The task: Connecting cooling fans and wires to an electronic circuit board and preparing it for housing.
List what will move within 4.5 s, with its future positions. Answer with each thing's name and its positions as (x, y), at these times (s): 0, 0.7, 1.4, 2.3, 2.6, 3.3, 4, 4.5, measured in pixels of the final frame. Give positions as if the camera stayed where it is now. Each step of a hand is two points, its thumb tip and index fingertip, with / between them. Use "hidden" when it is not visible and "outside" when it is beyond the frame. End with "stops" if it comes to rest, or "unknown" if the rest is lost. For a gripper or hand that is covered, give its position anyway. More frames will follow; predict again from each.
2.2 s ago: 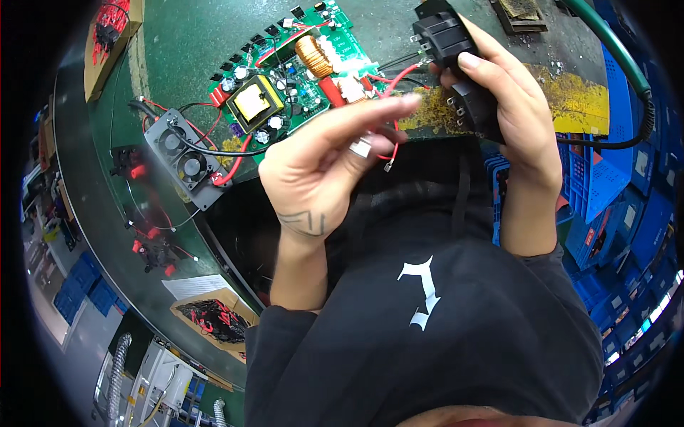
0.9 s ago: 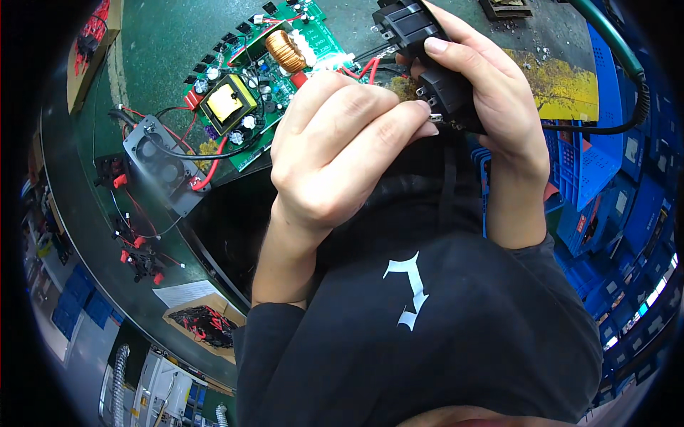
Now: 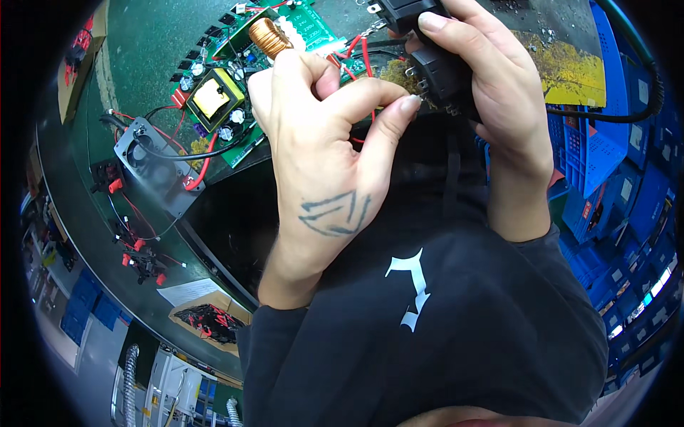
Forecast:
black power socket panel: (433, 53) (427, 52) (428, 53) (415, 55) (428, 55) (422, 57) (419, 55) (414, 56)
left hand: (401, 107)/(384, 94) (401, 109)/(382, 98) (397, 107)/(379, 97) (393, 117)/(375, 106) (387, 117)/(376, 103) (389, 113)/(379, 109) (392, 113)/(384, 108) (391, 112)/(384, 99)
right hand: (425, 12)/outside (421, 21)/outside (418, 20)/outside (402, 26)/outside (419, 22)/outside (414, 24)/outside stops

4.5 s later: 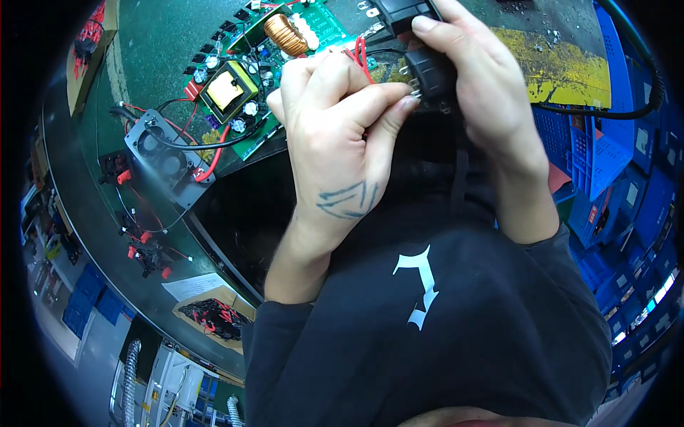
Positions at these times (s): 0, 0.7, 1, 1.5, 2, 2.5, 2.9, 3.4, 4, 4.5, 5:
black power socket panel: (425, 53) (460, 40) (458, 35) (451, 29) (423, 45) (426, 43) (420, 48) (422, 47) (422, 48) (421, 47) (455, 45)
left hand: (403, 107)/(397, 95) (392, 138)/(394, 110) (397, 121)/(405, 96) (363, 43)/(372, 31) (348, 43)/(357, 49) (355, 54)/(363, 61) (366, 58)/(368, 58) (330, 51)/(335, 33) (380, 130)/(398, 97) (400, 115)/(409, 92) (404, 110)/(412, 89)
right hand: (425, 21)/outside (456, 4)/outside (475, 27)/outside (500, 91)/outside (452, 47)/outside (443, 59)/outside (454, 52)/outside (437, 32)/outside (440, 43)/outside (431, 37)/outside (444, 29)/outside

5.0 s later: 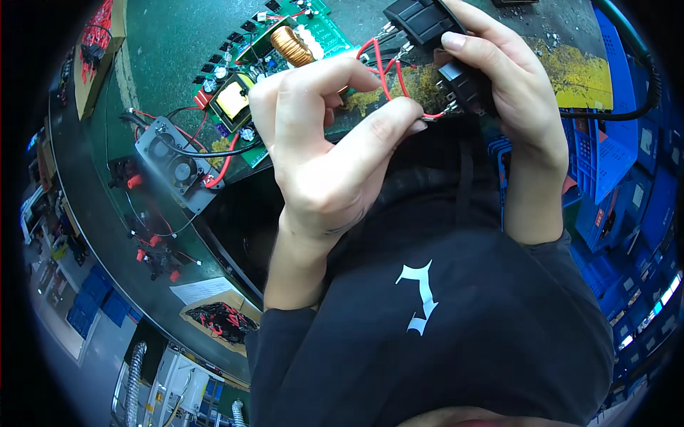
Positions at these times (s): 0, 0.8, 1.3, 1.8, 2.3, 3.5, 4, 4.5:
black power socket panel: (447, 53) (440, 54) (437, 54) (428, 48) (461, 50) (438, 47) (427, 46) (428, 48)
left hand: (400, 120)/(406, 100) (387, 89)/(393, 76) (394, 91)/(395, 80) (404, 97)/(398, 84) (272, 93)/(239, 101) (364, 135)/(362, 126) (359, 156)/(347, 162) (387, 142)/(384, 123)

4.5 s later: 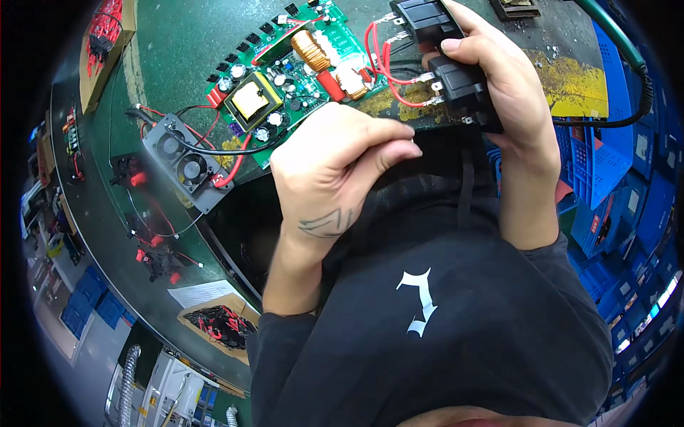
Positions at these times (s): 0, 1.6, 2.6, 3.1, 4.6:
black power socket panel: (451, 59) hidden (431, 80) (423, 82) (423, 87)
left hand: (407, 145)/(406, 127) (416, 128)/(407, 118) (421, 131)/(408, 119) (421, 134)/(409, 119) (395, 147)/(389, 139)

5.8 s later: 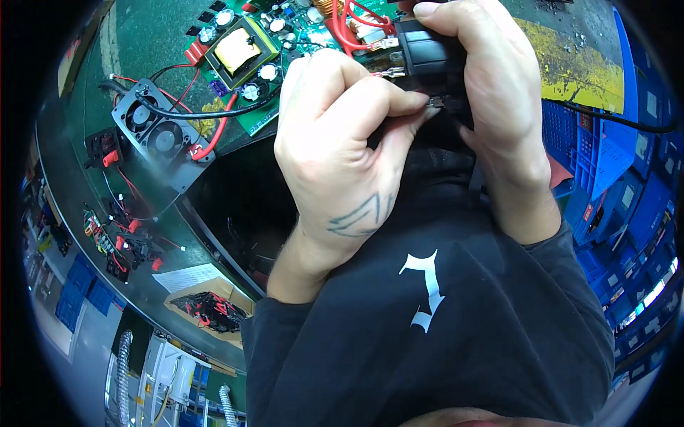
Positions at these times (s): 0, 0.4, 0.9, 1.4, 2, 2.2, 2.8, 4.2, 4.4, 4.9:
black power socket panel: (435, 53) (440, 49) (439, 49) (442, 49) (441, 50) (440, 51) (431, 58) (439, 46) (440, 47) (425, 30)
right hand: (420, 6)/outside (429, 1)/outside (427, 7)/outside (421, 0)/outside (421, 3)/outside (416, 6)/outside (406, 19)/outside (425, 1)/outside (425, 2)/outside (428, 6)/outside

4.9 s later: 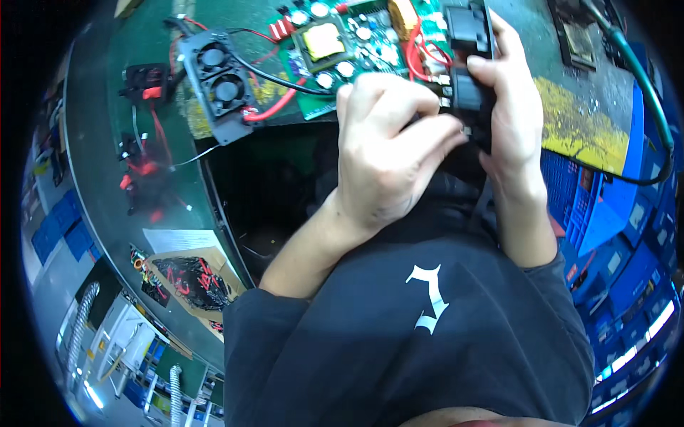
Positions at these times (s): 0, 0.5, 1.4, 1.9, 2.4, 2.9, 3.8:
black power socket panel: (472, 73) (482, 63) (50, 165) (117, 165) (102, 300) (102, 300) hidden
large green circuit board with wires: (358, 45) (358, 45) (53, 226) (112, 231) (112, 283) (112, 283) hidden
dual cooling fan panel: (219, 85) (216, 86) (127, 256) (121, 290) (119, 311) (119, 311) hidden
small green circuit board with fan: (144, 270) (144, 270) (144, 270) (144, 270) (144, 270) (183, 284) (74, 286)
left hand: (448, 138)/(452, 119) (219, 63)/(193, 73) unknown
right hand: (482, 55)/(478, 9) (472, 61)/(491, 0) (48, 139)/(54, 127) (94, 166)/(99, 128) (73, 145)/(54, 166) unknown

